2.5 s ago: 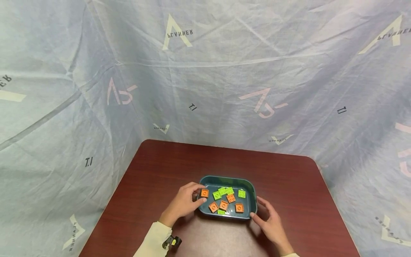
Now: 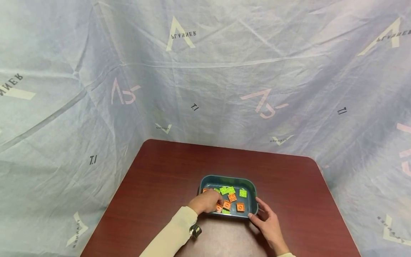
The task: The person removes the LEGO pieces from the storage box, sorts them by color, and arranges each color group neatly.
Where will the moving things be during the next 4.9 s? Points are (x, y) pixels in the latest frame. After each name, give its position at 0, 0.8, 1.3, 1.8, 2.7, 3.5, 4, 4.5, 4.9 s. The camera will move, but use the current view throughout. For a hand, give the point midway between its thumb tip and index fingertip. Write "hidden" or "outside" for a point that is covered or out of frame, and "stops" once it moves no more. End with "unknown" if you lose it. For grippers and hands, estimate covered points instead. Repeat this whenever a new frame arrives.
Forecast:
orange square LEGO piece: (219, 208) (222, 201) (221, 190) (215, 186) (197, 181) (185, 183) stops
left hand: (220, 208) (225, 204) (223, 193) (217, 187) (197, 183) (185, 184) stops

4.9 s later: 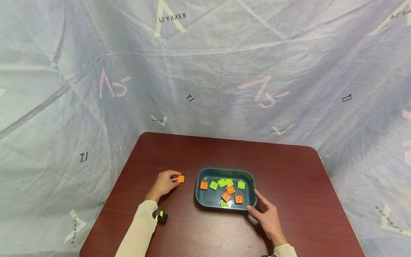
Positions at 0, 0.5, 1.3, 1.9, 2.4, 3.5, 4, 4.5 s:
left hand: (181, 179) (181, 179) (180, 178) (189, 175) (207, 179) (219, 189) stops

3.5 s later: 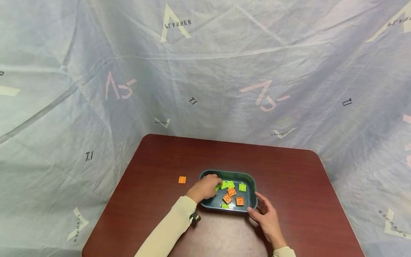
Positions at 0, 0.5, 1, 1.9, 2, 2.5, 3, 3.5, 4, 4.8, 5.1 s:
lime green square LEGO piece: (217, 188) (217, 189) (219, 189) (219, 184) (219, 183) (216, 180) (211, 180) (204, 177) (195, 179) (187, 188) (183, 189)
left hand: (220, 190) (220, 190) (221, 190) (224, 186) (224, 185) (220, 183) (213, 182) (206, 180) (197, 181) (187, 189) (184, 191)

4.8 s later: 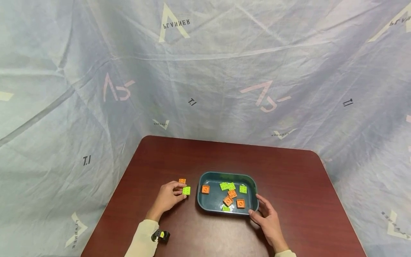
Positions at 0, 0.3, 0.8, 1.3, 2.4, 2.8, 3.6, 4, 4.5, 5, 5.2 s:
orange square LEGO piece: (205, 189) (205, 189) (205, 189) (205, 189) (205, 189) (205, 189) hidden hidden hidden (215, 189) (216, 189)
left hand: (186, 192) (183, 194) (181, 197) (180, 196) (193, 183) (207, 182) (215, 184) (216, 183) (216, 185) (220, 191) (220, 191)

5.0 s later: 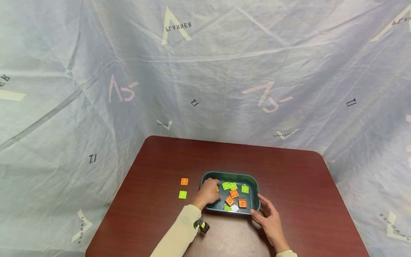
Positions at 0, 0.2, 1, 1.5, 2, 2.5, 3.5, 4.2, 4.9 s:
orange square LEGO piece: (217, 188) (218, 188) (221, 187) (221, 185) (220, 182) (215, 178) (188, 176) (177, 179) (176, 181)
left hand: (222, 191) (222, 190) (225, 188) (224, 187) (222, 184) (215, 179) (188, 177) (176, 179) (175, 181)

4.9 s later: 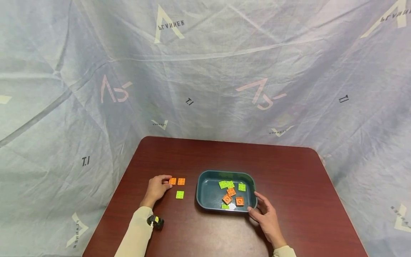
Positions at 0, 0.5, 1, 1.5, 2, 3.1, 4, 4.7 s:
left hand: (172, 181) (171, 181) (172, 176) (184, 172) (201, 172) (225, 182) stops

